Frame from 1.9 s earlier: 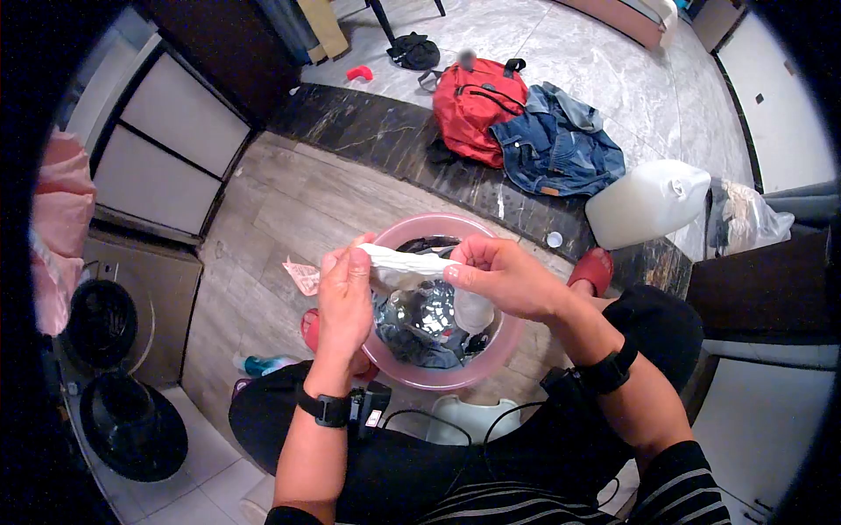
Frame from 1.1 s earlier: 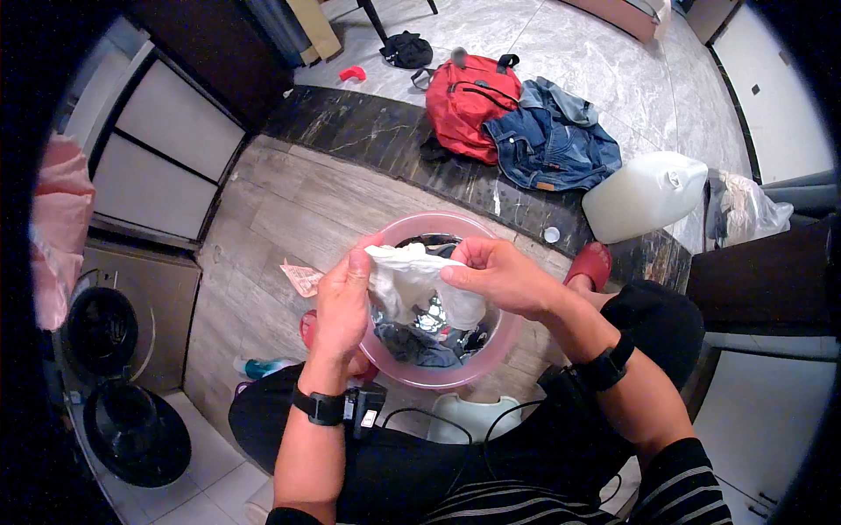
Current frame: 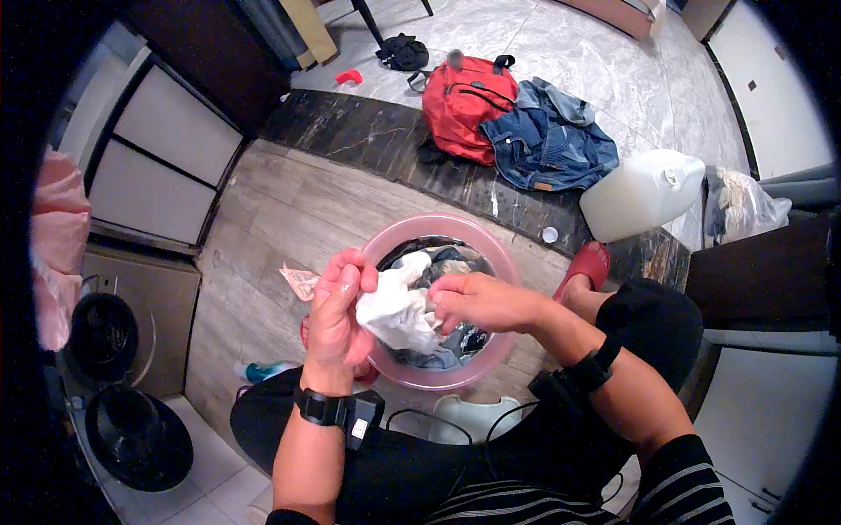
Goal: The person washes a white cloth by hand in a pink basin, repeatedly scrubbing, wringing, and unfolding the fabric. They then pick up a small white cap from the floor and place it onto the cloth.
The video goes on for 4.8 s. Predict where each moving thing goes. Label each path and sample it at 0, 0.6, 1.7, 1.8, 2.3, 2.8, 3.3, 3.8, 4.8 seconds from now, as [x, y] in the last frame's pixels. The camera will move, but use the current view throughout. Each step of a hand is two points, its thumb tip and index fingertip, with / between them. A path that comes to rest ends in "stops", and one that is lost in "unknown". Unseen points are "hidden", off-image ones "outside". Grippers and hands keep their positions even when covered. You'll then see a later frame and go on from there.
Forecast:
white cloth: [398, 308] [396, 317] [433, 270] [436, 275] [411, 300] [430, 292] [414, 284] [442, 301] [427, 289]
left hand: [347, 267]/[363, 253] [350, 274]/[368, 259] [395, 294]/[402, 293] [390, 287]/[403, 279] [378, 264]/[405, 258] [392, 271]/[412, 272] [375, 240]/[404, 242] [420, 246]/[443, 249] [417, 298]/[411, 296]
right hand: [431, 299]/[433, 304] [427, 308]/[423, 294] [455, 224]/[458, 222] [457, 218]/[459, 215] [433, 309]/[427, 276] [437, 252]/[429, 242] [423, 251]/[428, 260] [431, 222]/[438, 239] [431, 259]/[445, 265]

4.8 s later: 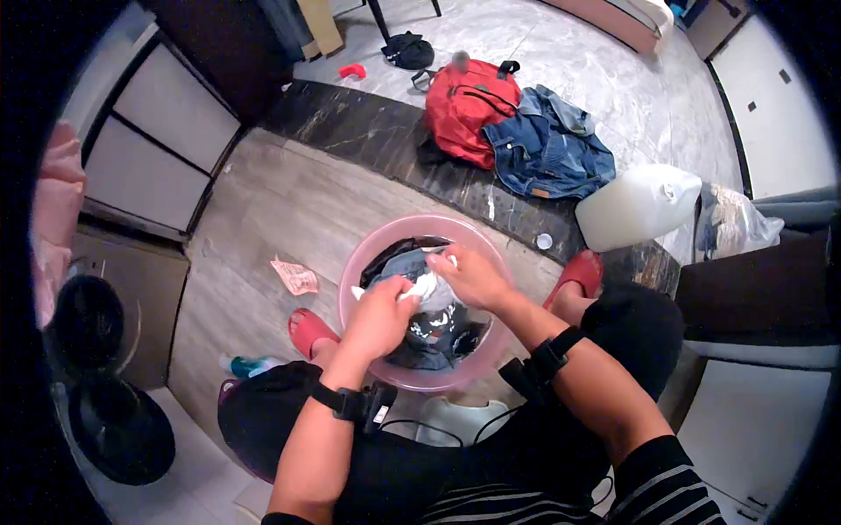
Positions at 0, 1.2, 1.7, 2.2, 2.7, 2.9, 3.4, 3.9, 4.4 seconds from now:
white cloth: [426, 289] [436, 289] [426, 296] [404, 216] [402, 266] [401, 285] [419, 298] [409, 290] [404, 298]
left hand: [417, 298]/[409, 295] [371, 294]/[368, 287] [367, 275]/[372, 269] [385, 257]/[423, 248] [338, 245]/[383, 244] [366, 252]/[409, 263] [397, 276]/[418, 280] [390, 266]/[412, 273] [385, 262]/[412, 276]
right hand: [431, 258]/[444, 266] [456, 311]/[451, 300] [457, 310]/[448, 293] [405, 213]/[366, 147] [425, 273]/[429, 239] [374, 300]/[409, 264] [426, 259]/[425, 277] [391, 297]/[408, 274] [400, 318]/[409, 285]

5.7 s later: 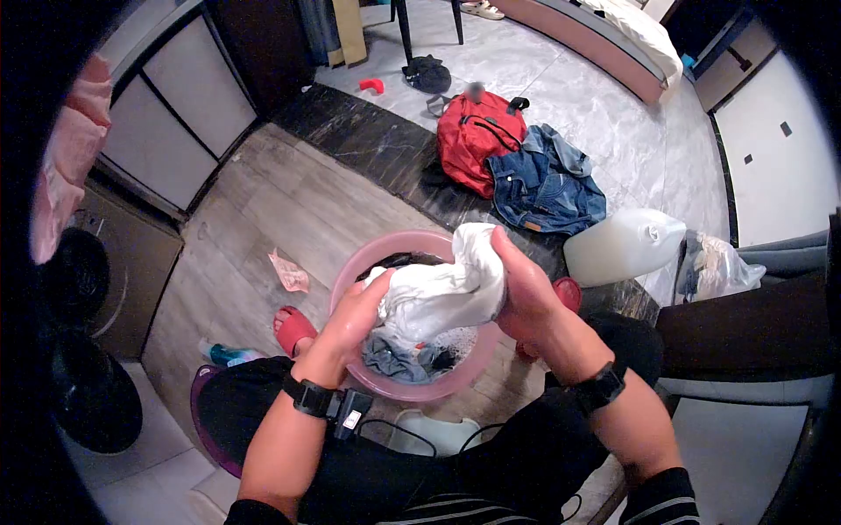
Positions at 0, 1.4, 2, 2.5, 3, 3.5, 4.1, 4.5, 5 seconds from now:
white cloth: [444, 291] [425, 303] [437, 271] [419, 285] [439, 280] [467, 265] [432, 258] [420, 254] [417, 260]
left hand: [393, 273]/[412, 277] [406, 281]/[418, 265] [373, 260]/[394, 253] [407, 285]/[411, 252] [446, 315]/[433, 264] [400, 260]/[410, 253] [380, 233]/[434, 231] [407, 251]/[431, 254] [397, 242]/[430, 244]
right hand: [500, 223]/[450, 239] [446, 284]/[436, 298] [515, 215]/[505, 235] [457, 284]/[453, 283] [472, 258]/[459, 262] [506, 239]/[477, 221] [451, 274]/[462, 270] [414, 269]/[423, 266] [404, 300]/[407, 273]

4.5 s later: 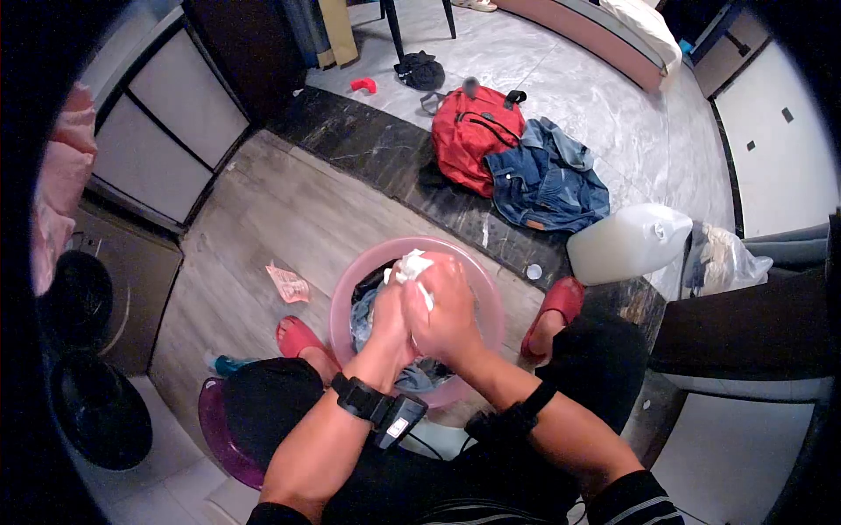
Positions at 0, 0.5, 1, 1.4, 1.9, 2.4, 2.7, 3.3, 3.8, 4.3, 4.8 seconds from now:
white cloth: [414, 269] [410, 277] [413, 275] [436, 296] [444, 261] [412, 276] [410, 283] [451, 272] [494, 249] [485, 235] [470, 260]
left hand: [401, 265]/[427, 266] [389, 258]/[424, 258] [391, 257]/[427, 260] [412, 266]/[442, 278] [337, 257]/[368, 250] [316, 259]/[355, 249] [343, 269]/[376, 264] [362, 289]/[362, 252] [460, 335]/[451, 295] [394, 275]/[405, 250] [371, 277]/[385, 268]
right hand: [407, 287]/[417, 283] [397, 321]/[399, 294] [410, 311]/[408, 281] [468, 235]/[442, 251] [547, 219]/[514, 226] [465, 272]/[463, 256] [440, 312]/[432, 281] [533, 216]/[518, 209] [513, 242]/[491, 215] [531, 215]/[530, 196] [530, 207]/[530, 203]

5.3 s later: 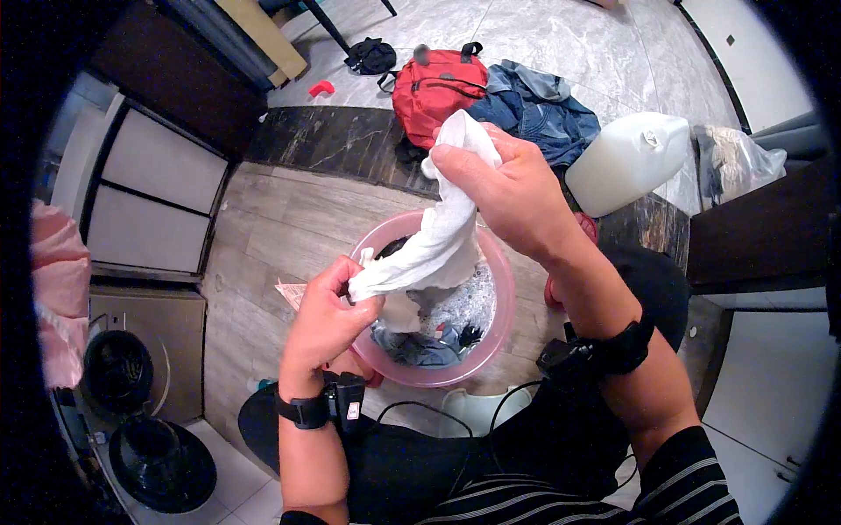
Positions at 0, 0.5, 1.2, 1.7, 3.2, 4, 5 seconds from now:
white cloth: [434, 243] [424, 243] [347, 280] [323, 272] [431, 265] [392, 258] [406, 302]
left hand: [379, 301]/[372, 286] [444, 311]/[435, 281] [251, 303]/[304, 214] [193, 297]/[213, 225] [393, 317]/[386, 301] [306, 266]/[292, 267] [400, 300]/[392, 276]
right hand: [442, 152]/[442, 159] [400, 202]/[393, 215] [397, 286]/[384, 261] [456, 247]/[450, 227] [440, 220]/[419, 216] [467, 215]/[462, 206] [392, 283]/[383, 237]

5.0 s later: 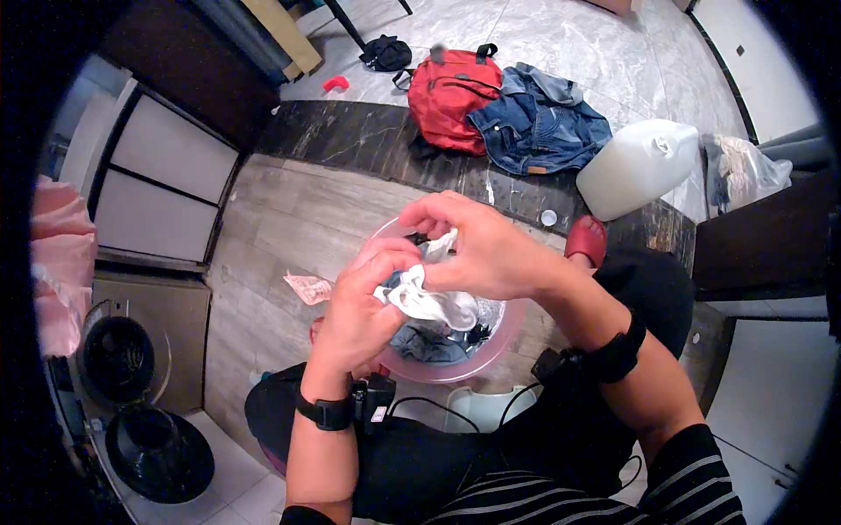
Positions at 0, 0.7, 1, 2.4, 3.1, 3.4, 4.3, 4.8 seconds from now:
white cloth: [428, 291] [382, 266] [385, 275] [418, 231] [411, 266] [418, 259] [384, 251] [440, 228]
left hand: [422, 289]/[416, 265] [332, 241]/[328, 240] [343, 237]/[374, 222] [364, 246]/[373, 227] [362, 228]/[394, 219] [377, 226]/[412, 223] [338, 226]/[356, 214] [392, 245]/[405, 228]
right hand: [417, 271]/[408, 227] [413, 232]/[416, 243] [405, 233]/[409, 253] [472, 186]/[431, 176] [439, 197]/[428, 198] [394, 244]/[397, 223] [382, 264]/[384, 241] [477, 138]/[451, 144]

